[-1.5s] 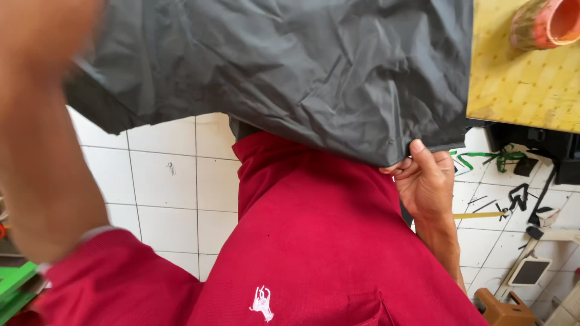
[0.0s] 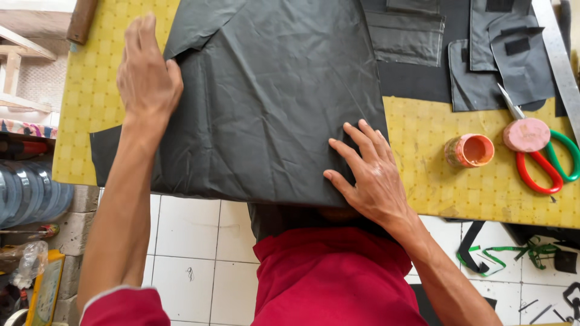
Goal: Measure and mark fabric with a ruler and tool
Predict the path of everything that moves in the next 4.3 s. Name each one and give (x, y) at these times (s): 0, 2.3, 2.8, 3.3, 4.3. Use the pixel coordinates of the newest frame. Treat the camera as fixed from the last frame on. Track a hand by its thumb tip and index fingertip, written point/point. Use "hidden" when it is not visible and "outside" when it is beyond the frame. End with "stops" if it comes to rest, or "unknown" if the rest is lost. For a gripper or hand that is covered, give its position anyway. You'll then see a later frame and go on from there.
large dark gray fabric sheet: (267, 100) hidden (303, 154) (269, 130) (263, 132)
right hand: (328, 171)/(332, 142) (396, 242)/(405, 229) (391, 255)/(392, 246) (381, 277)/(383, 277) (370, 169)/(363, 150)

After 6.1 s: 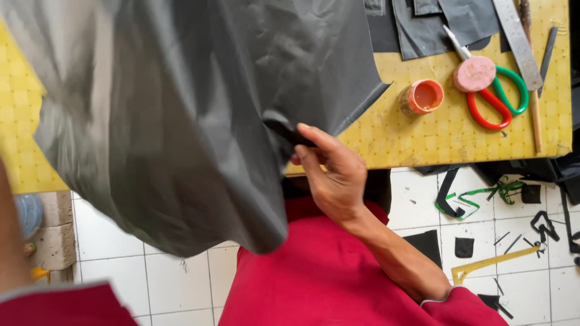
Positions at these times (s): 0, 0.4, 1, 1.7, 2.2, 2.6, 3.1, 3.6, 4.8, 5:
large dark gray fabric sheet: (190, 100) (219, 63) (176, 110) (173, 125) (201, 105) (215, 81) stops
steel ruler: (514, 32) (514, 32) (514, 32) (514, 32) (514, 32) (514, 32) (514, 32) (533, 39) (347, 115) (347, 113)
right hand: (302, 147)/(306, 125) (280, 151)/(288, 114) (299, 142)/(295, 115) (307, 153)/(305, 127) (314, 168)/(322, 136) (323, 165)/(330, 135) (557, 65)/(564, 68) (524, 60)/(534, 58) (368, 206)/(363, 200) (367, 205)/(363, 197)

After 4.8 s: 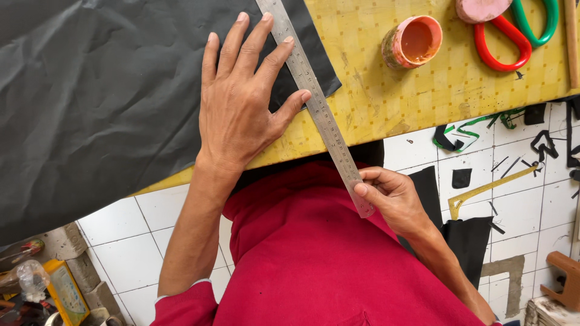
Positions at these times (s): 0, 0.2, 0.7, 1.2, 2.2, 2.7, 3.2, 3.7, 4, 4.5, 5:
left hand: (309, 90)/(289, 43) (307, 85)/(285, 38) (301, 78)/(274, 31) (301, 81)/(274, 30) (301, 83)/(274, 30) (303, 84)/(274, 31) (303, 87)/(274, 35) stops
right hand: (357, 187)/(351, 179) (356, 186)/(351, 176) (348, 183)/(345, 173) (347, 182)/(344, 175) (348, 183)/(344, 172) (349, 185)/(344, 173) (348, 186)/(344, 175) (349, 186)/(345, 175) (443, 145)/(441, 129) outside (505, 40)/(533, 13)

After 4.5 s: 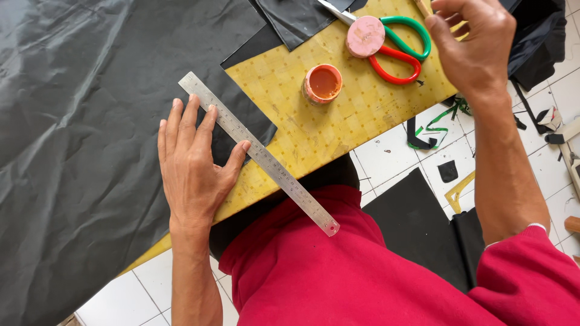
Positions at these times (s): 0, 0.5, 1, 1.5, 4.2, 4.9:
thin brass marking tool: hidden hidden hidden (351, 15) (349, 36) (363, 43)
right hand: (433, 15)/(436, 8) (394, 64)/(403, 41) (404, 24)/(394, 3) (361, 6)/(363, 9) (377, 6)/outside (374, 29)/(358, 39)

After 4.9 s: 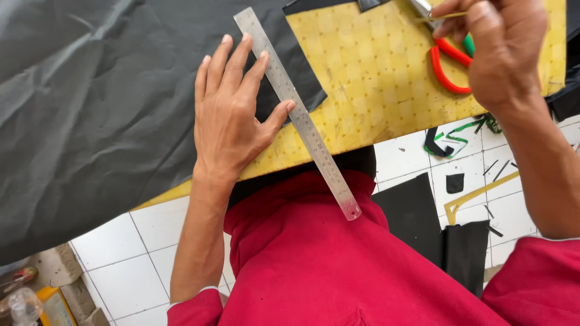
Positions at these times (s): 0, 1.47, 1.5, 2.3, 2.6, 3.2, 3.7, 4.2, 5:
thin brass marking tool: (450, 15) (407, 57) (407, 57) (425, 46) (427, 47) (425, 47) (425, 46) outside outside
right hand: (472, 1)/(446, 10) (409, 49)/(404, 52) (408, 49)/(404, 53) (428, 42)/(416, 45) (427, 42)/(416, 42) (423, 41)/(415, 43) (423, 41)/(413, 39) outside outside/(249, 3)

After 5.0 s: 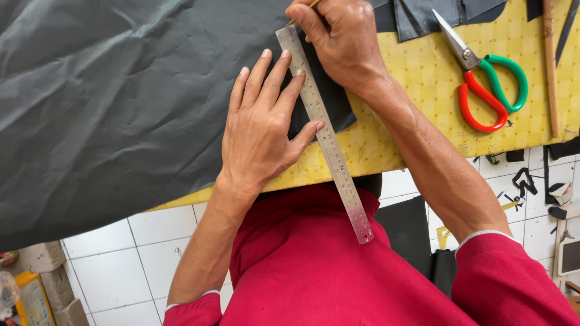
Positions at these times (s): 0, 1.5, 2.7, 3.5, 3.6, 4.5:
steel ruler: (324, 133) (332, 131) outside outside stops
thin brass marking tool: (306, 10) (375, 207) outside outside stops
left hand: (322, 121)/(302, 72) (324, 112)/(309, 58) outside outside stops
right hand: (291, 7)/(297, 22) (359, 218)/(366, 219) outside outside outside outside

